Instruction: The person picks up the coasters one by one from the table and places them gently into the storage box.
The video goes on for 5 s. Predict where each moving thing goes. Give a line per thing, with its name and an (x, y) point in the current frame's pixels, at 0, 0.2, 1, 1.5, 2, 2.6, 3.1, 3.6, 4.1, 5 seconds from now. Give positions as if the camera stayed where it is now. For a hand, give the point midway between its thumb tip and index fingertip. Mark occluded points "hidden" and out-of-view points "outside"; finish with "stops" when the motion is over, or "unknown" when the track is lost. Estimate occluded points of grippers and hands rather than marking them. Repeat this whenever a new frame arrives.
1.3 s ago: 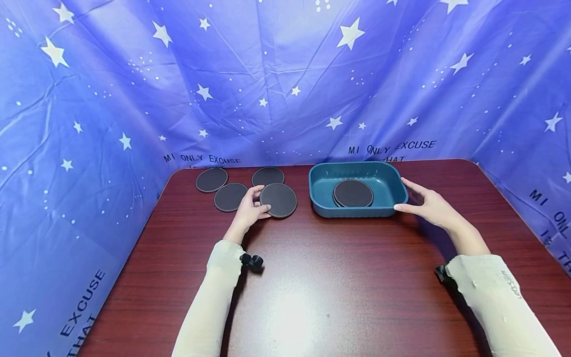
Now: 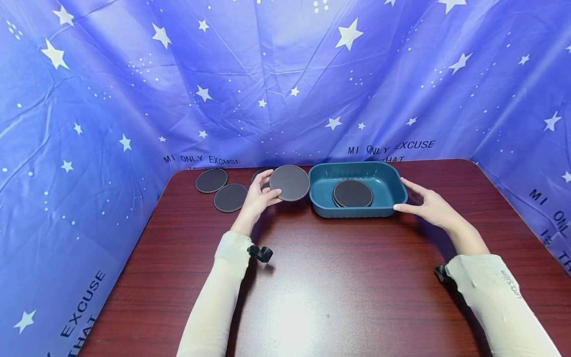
round black coaster: (289, 183) (295, 181) (326, 179) (340, 183) (353, 189) (353, 193) stops
left hand: (280, 181) (286, 179) (317, 174) (333, 176) (344, 179) (345, 183) (346, 181) (345, 177) (341, 177) (306, 181)

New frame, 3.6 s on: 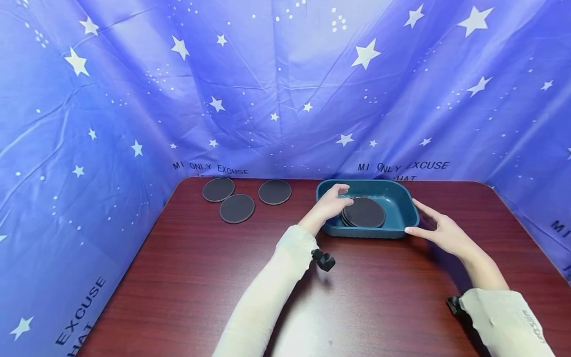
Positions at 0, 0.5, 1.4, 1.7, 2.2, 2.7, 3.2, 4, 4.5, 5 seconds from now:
left hand: (355, 193) (351, 193) (315, 196) (294, 195) (260, 200) (234, 201) (224, 204) (226, 209) (229, 210) (232, 210)

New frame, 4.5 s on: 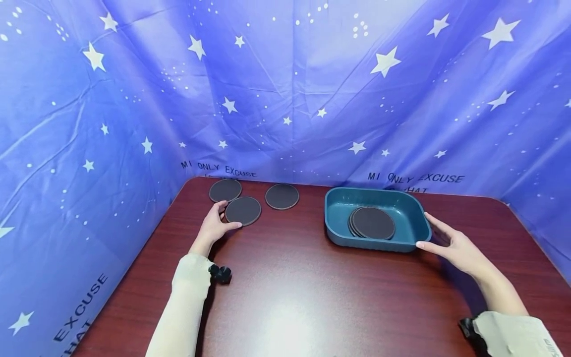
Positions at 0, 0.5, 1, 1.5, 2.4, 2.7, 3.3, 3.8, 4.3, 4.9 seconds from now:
round black coaster: (243, 211) (243, 210) (247, 208) (248, 209) (251, 206) (256, 205) (271, 202) (288, 200) (308, 201) (340, 205)
left hand: (235, 213) (238, 212) (242, 209) (239, 208) (240, 207) (244, 204) (259, 200) (276, 198) (296, 197) (330, 199)

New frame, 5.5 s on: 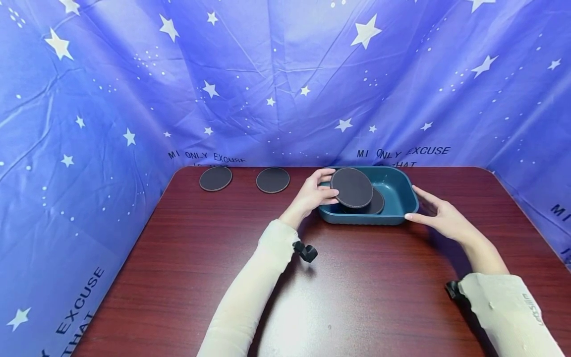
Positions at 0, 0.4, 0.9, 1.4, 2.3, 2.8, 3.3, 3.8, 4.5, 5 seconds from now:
round black coaster: (352, 187) (360, 191) (363, 196) stops
left hand: (342, 182) (351, 182) (356, 186) (355, 188) (333, 170) (305, 164) (278, 162) (265, 166) (271, 178) (271, 181)

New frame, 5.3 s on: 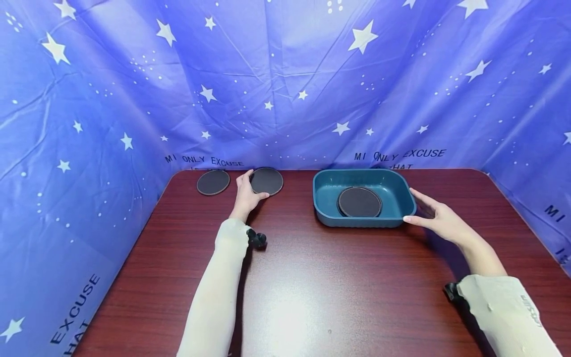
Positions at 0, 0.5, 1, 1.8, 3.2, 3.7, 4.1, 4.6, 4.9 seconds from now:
round black coaster: (267, 181) (261, 181) (260, 181) (272, 173) (329, 179) (348, 184) (357, 191) (360, 199) (360, 201)
left hand: (263, 182) (255, 183) (254, 183) (264, 174) (318, 177) (338, 179) (349, 183) (354, 189) (355, 190)

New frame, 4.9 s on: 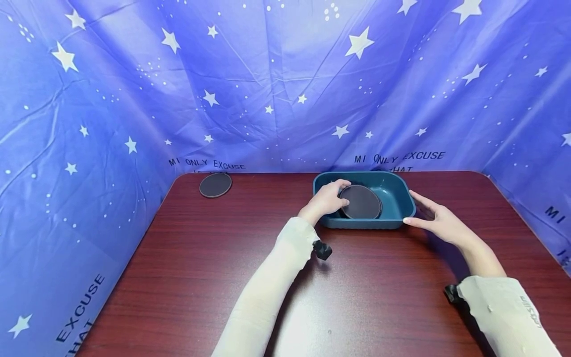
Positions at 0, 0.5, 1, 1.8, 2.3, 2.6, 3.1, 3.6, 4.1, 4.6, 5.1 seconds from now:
left hand: (354, 192) (349, 184) (319, 172) (232, 171) (203, 177) (199, 182) (202, 188) (209, 188) (213, 187) (213, 186) (208, 186)

